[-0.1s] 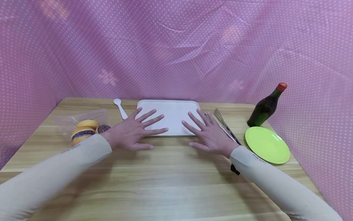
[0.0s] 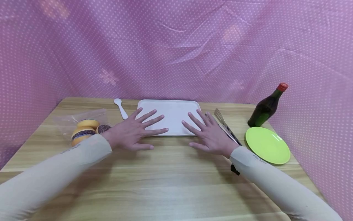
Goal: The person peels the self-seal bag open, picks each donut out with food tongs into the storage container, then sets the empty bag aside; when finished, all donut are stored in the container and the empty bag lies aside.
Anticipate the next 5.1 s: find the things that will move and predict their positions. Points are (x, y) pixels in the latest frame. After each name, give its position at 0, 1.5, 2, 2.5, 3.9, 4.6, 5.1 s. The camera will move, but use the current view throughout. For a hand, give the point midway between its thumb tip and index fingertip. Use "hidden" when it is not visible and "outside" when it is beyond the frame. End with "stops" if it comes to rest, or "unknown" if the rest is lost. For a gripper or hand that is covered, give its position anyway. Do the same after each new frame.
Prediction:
clear self-seal plastic bag: (82, 124) (82, 124) (92, 129) (100, 141) (170, 161) stops
blue frosted donut: (88, 125) (88, 125) (90, 124) (103, 134) (165, 157) (170, 158) (171, 158)
chocolate sprinkled donut: (83, 132) (83, 132) (85, 131) (92, 143) (151, 153) (157, 151) (158, 150)
blue frosted donut: (81, 139) (81, 139) (85, 142) (90, 155) (140, 158) (146, 153) (149, 151)
chocolate sprinkled donut: (104, 130) (104, 130) (107, 134) (114, 149) (151, 176) (153, 173) (153, 172)
right hand: (184, 133) (123, 141) (120, 144) (126, 160) (177, 137) (184, 140) (187, 143)

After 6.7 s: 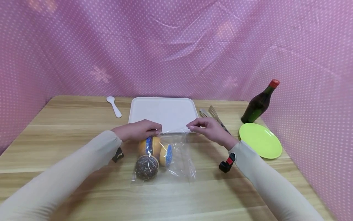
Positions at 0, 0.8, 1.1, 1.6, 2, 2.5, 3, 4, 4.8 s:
right hand: (186, 128) (183, 135) (185, 134) (194, 136) (190, 142) (190, 146) (197, 147) (195, 154) (198, 156)

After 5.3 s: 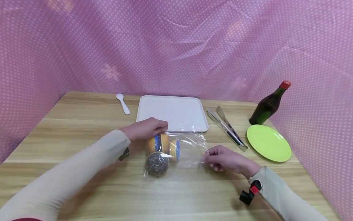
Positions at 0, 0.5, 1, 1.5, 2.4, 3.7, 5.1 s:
metal food tongs: (227, 128) (227, 128) (227, 128) (227, 128) (227, 127) (231, 133) (195, 145)
left hand: (162, 132) (161, 132) (160, 131) (149, 133) (147, 135) (145, 132) (147, 132)
right hand: (203, 162) (208, 163) (211, 159) (221, 137) (224, 128) (232, 139) (201, 147)

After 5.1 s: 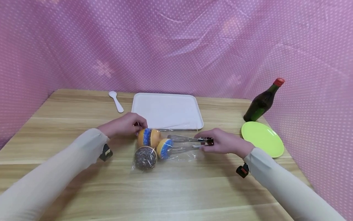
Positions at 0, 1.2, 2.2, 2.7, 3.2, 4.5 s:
metal food tongs: (190, 143) (197, 149) (240, 144) (225, 123) (194, 115) (175, 111)
blue frosted donut: (165, 149) (166, 152) (202, 135) (196, 108) (171, 100) (154, 98)
right hand: (196, 145) (200, 152) (236, 146) (222, 125) (191, 116) (172, 112)

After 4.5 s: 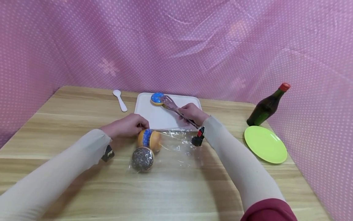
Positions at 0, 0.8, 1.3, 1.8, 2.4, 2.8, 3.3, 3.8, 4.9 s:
metal food tongs: (179, 112) (184, 111) (204, 116) (227, 131) (216, 142) (198, 139) (186, 138) (183, 137) (190, 140)
chocolate sprinkled donut: (154, 141) (154, 141) (154, 141) (154, 141) (154, 141) (154, 141) (154, 141) (156, 140) (162, 143)
right hand: (175, 113) (180, 111) (201, 116) (226, 134) (217, 144) (199, 142) (188, 140) (186, 140) (195, 143)

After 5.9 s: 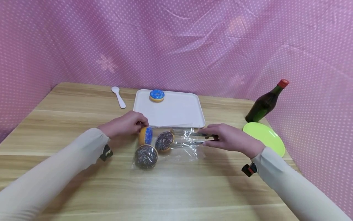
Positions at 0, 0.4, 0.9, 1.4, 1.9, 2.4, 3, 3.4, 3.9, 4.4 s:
metal food tongs: (194, 138) (193, 140) (194, 140) (209, 138) (233, 130) (223, 114) (200, 103) (196, 103) (196, 102) (202, 105)
chocolate sprinkled donut: (165, 141) (164, 143) (165, 142) (179, 135) (201, 122) (201, 104) (184, 97) (181, 97) stops
right hand: (198, 140) (198, 142) (199, 142) (213, 140) (237, 134) (227, 118) (202, 109) (198, 109) (199, 110) (204, 110)

